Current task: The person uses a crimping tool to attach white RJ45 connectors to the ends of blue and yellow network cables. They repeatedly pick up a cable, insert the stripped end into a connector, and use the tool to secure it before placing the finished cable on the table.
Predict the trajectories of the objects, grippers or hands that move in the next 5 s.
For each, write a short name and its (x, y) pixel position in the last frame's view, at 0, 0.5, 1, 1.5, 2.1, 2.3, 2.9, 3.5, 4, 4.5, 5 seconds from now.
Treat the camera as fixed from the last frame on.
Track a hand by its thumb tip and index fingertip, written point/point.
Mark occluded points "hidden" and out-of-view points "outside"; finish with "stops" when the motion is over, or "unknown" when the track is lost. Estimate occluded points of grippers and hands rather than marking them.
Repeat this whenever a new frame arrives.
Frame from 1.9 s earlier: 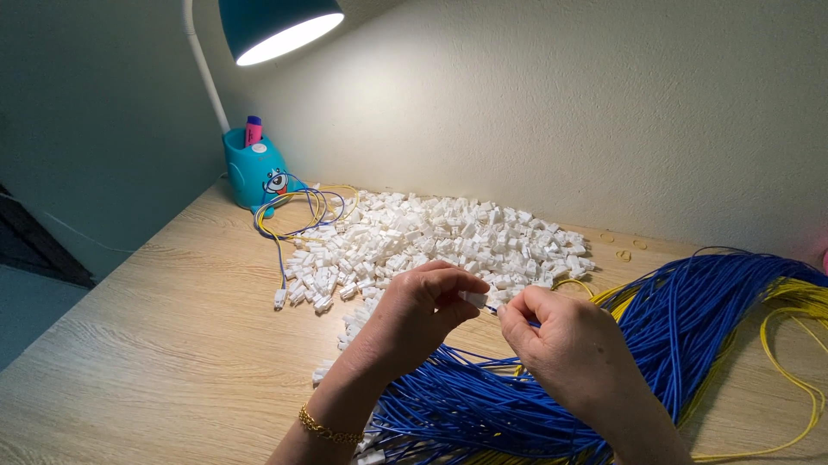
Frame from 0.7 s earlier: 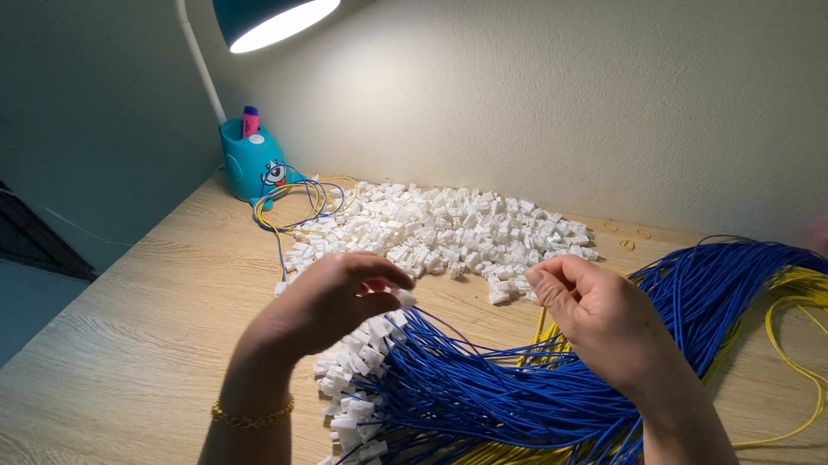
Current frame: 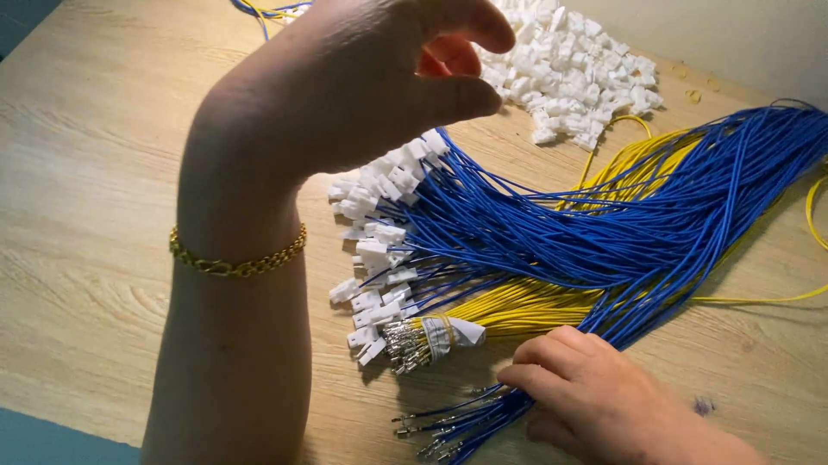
white plastic connector: hidden hidden hidden hidden hidden hidden (555, 83) (548, 110) (551, 118) stops
blue wire: hidden (462, 384) (563, 118) (592, 119) (641, 93) (646, 87) (613, 102) (599, 118) (596, 127) (580, 137) (578, 136)
blue wire: hidden hidden (606, 132) (545, 68) (710, 46) (713, 38) (667, 46) (633, 53) (615, 60) (592, 74) (594, 74)
left hand: (492, 102)/(496, 53) (515, 112)/(523, 58) (520, 43)/(537, 25) (601, 113)/(599, 116) (549, 133)/(552, 107) (535, 133)/(533, 128) (566, 93)/(566, 71) (552, 121)/(558, 102) (552, 124)/(558, 109) (550, 130)/(563, 120) (544, 128)/(560, 118)
right hand: (522, 417)/(501, 377) (508, 369)/(515, 367) (614, 160)/(600, 160) (594, 132)/(577, 137) (669, 93)/(654, 112) (671, 92)/(656, 109) (638, 107)/(626, 119) (617, 123)/(616, 142) (612, 130)/(622, 156) (601, 141)/(618, 163) (605, 140)/(623, 162)

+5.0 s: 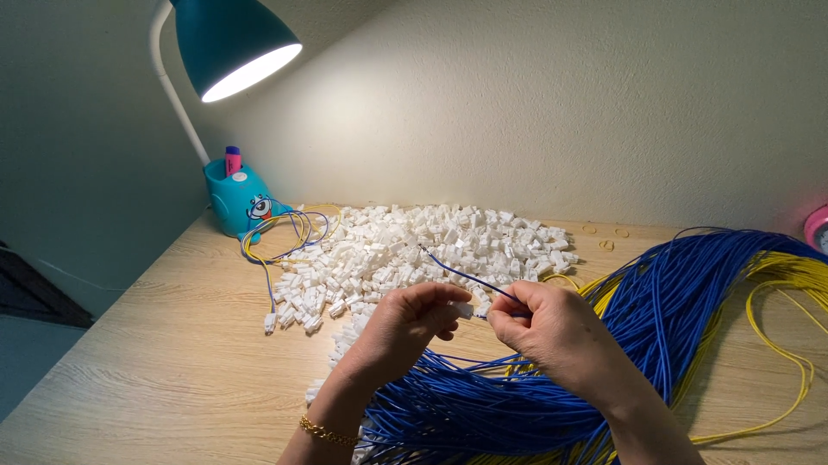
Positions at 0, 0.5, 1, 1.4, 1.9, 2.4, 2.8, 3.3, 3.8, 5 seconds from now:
blue wire: (470, 278) (472, 274) (466, 281) (461, 282) (463, 284) (461, 285) (460, 288) (454, 294) (448, 293) (507, 251)
left hand: (459, 313)/(469, 303) (457, 310)/(469, 299) (465, 319)/(470, 295) (470, 324)/(473, 307) (469, 320)/(471, 310) (472, 320)/(475, 311) (476, 319)/(478, 314) (469, 327)/(476, 316) (460, 329)/(468, 321) (493, 298)/(497, 296)
right hand: (495, 319)/(510, 334) (493, 316)/(508, 332) (486, 317)/(494, 332) (487, 321)/(500, 338) (487, 320)/(502, 335) (487, 320)/(505, 338) (487, 321)/(509, 341) (480, 322)/(488, 340) (474, 321)/(478, 339) (537, 282)/(520, 271)

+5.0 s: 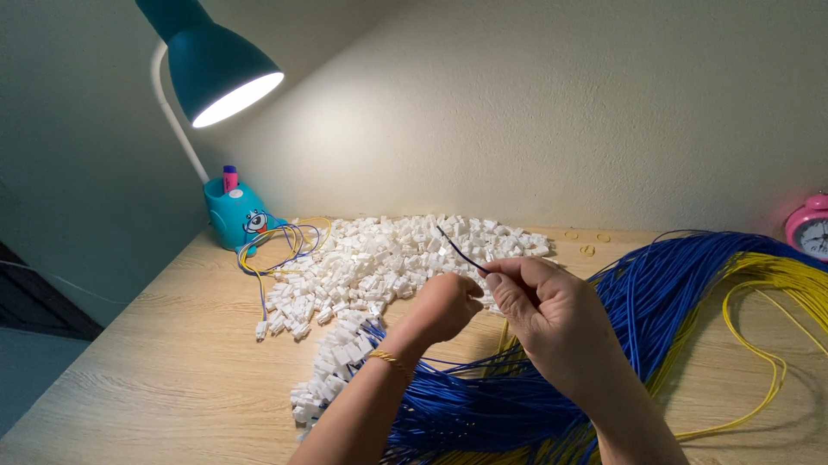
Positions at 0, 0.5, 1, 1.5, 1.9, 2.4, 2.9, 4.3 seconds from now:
blue wire: (466, 257) (441, 306) (446, 302) (453, 291) (436, 303) (442, 302) (451, 307) (446, 321)
white plastic connector: hidden (405, 286) (414, 294) (429, 310) (418, 311) (425, 305) (428, 300) (433, 316)
left hand: (471, 303)/(476, 302) (392, 279)/(403, 279) (398, 281)/(410, 285) (416, 292)/(433, 288) (421, 296)/(427, 301) (415, 293)/(430, 292) (415, 302)/(430, 289) (421, 316)/(430, 299)
right hand: (492, 284)/(480, 275) (459, 312)/(458, 317) (461, 306)/(465, 319) (469, 293)/(472, 310) (449, 316)/(445, 312) (452, 312)/(451, 309) (461, 309)/(466, 321) (453, 325)/(460, 335)

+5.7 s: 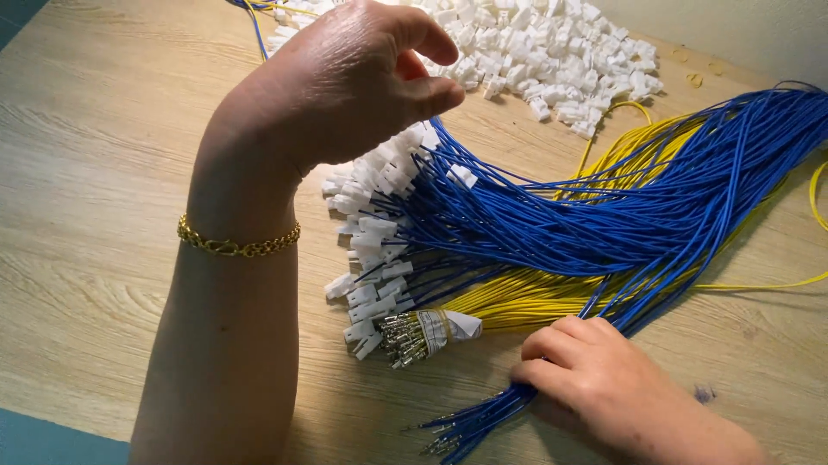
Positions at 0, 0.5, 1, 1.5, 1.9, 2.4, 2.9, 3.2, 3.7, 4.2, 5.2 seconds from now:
blue wire: (498, 400) (620, 256) (597, 124) (554, 138) (662, 77) outside outside (704, 21) (584, 79) (567, 85) (609, 95)
white plastic connector: hidden hidden hidden hidden hidden hidden hidden hidden hidden (526, 83) (551, 85)
blue wire: hidden hidden (604, 116) (557, 133) (667, 72) outside outside (711, 17) (582, 80) (600, 62) (639, 73)
blue wire: hidden hidden (618, 89) (591, 116) (708, 65) outside outside (759, 21) (615, 80) (624, 63) (672, 70)
left hand: (459, 92)/(450, 71) (522, 68)/(547, 50) (574, 75)/(585, 64) outside (529, 4)/outside (520, 101)/(532, 121) (540, 112)/(530, 123) (611, 67)/(609, 61) (569, 48)/(567, 65) (535, 45)/(542, 45) (540, 81)/(562, 67)
right hand: (524, 400)/(518, 381) (627, 274)/(609, 265) (623, 151)/(591, 149) (584, 143)/(568, 162) (681, 73)/(653, 106) outside/(816, 21) outside/(799, 22) (719, 49)/(685, 72) (594, 101)/(578, 114) (593, 98)/(584, 97) (634, 107)/(634, 105)

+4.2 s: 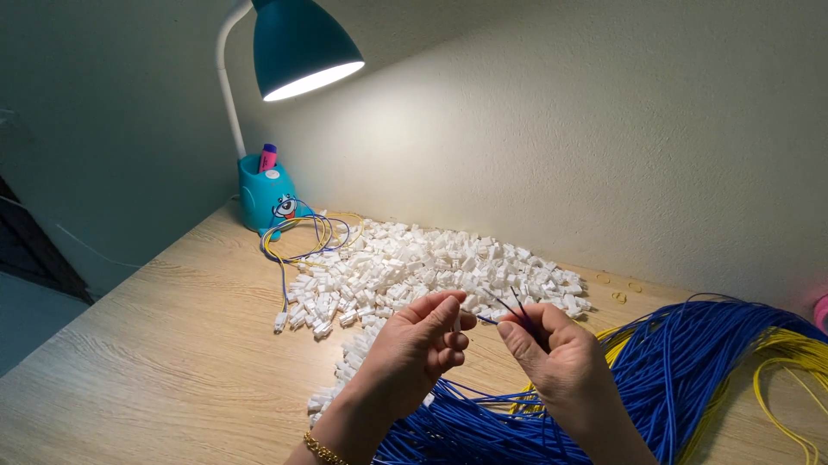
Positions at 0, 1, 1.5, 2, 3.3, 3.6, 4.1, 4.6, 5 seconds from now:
blue wire: (488, 320) (509, 331) (507, 335) (505, 338) (496, 340) (494, 338) (497, 340) (491, 348) (429, 358)
white plastic connector: (455, 323) (474, 323) (473, 324) (474, 326) (479, 331) (478, 327) (482, 333) (444, 322) hidden
blue wire: (506, 306) (526, 318) (522, 324) (520, 327) (512, 334) (511, 334) (516, 333) (540, 322) (543, 295)
blue wire: (521, 307) (545, 317) (540, 321) (538, 323) (523, 331) (521, 331) (526, 330) (543, 322) (553, 292)
left hand: (455, 302)/(464, 298) (463, 322)/(481, 310) (461, 320)/(477, 309) (462, 321)/(474, 306) (467, 325)/(480, 319) (466, 322)/(478, 317) (472, 325)/(480, 317) (435, 314)/(443, 308) (435, 310)/(438, 301)
right hand: (505, 330)/(502, 327) (527, 340)/(529, 338) (525, 345)/(527, 339) (526, 347)/(528, 343) (509, 348)/(511, 342) (506, 346)/(511, 340) (509, 348)/(510, 344) (525, 332)/(513, 330) (563, 316)/(550, 312)

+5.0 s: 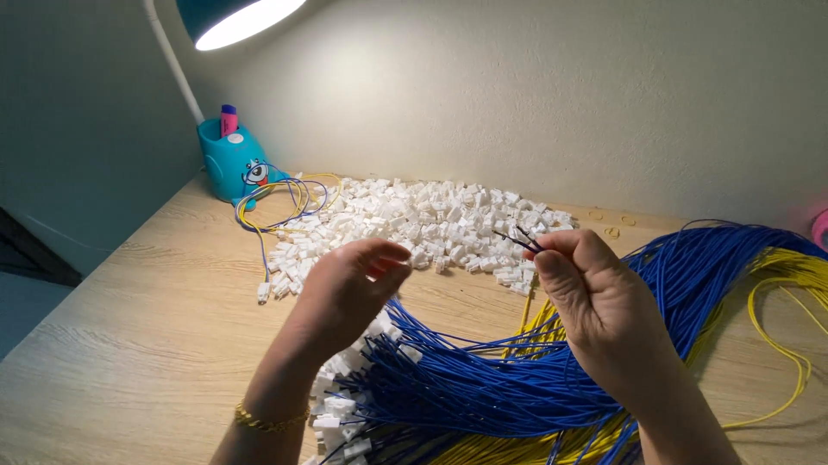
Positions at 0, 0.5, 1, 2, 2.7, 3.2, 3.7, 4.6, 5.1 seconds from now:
blue wire: (520, 243) (545, 230) (523, 245) (472, 278) (477, 280) (475, 278) (475, 279) (476, 286) (479, 290)
blue wire: (530, 239) (554, 229) (530, 245) (496, 266) (504, 270) (504, 271) (503, 271) (504, 273) (519, 265)
white plastic connector: hidden hidden hidden (441, 297) (438, 259) (448, 264) (455, 267) (465, 276) (443, 270)
left hand: (410, 270)/(414, 259) (499, 270)/(498, 278) (493, 266)/(497, 268) (449, 265)/(449, 283) (432, 261)/(441, 241) (438, 263)/(436, 247) (439, 265)/(441, 252) (451, 273)/(451, 260) (431, 267)/(430, 253)
right hand: (541, 264)/(529, 260) (571, 258)/(556, 247) (548, 268)/(532, 258) (485, 290)/(483, 280) (489, 287)/(497, 301) (486, 285)/(497, 299) (484, 288)/(498, 299) (483, 292)/(490, 299) (503, 275)/(489, 281)

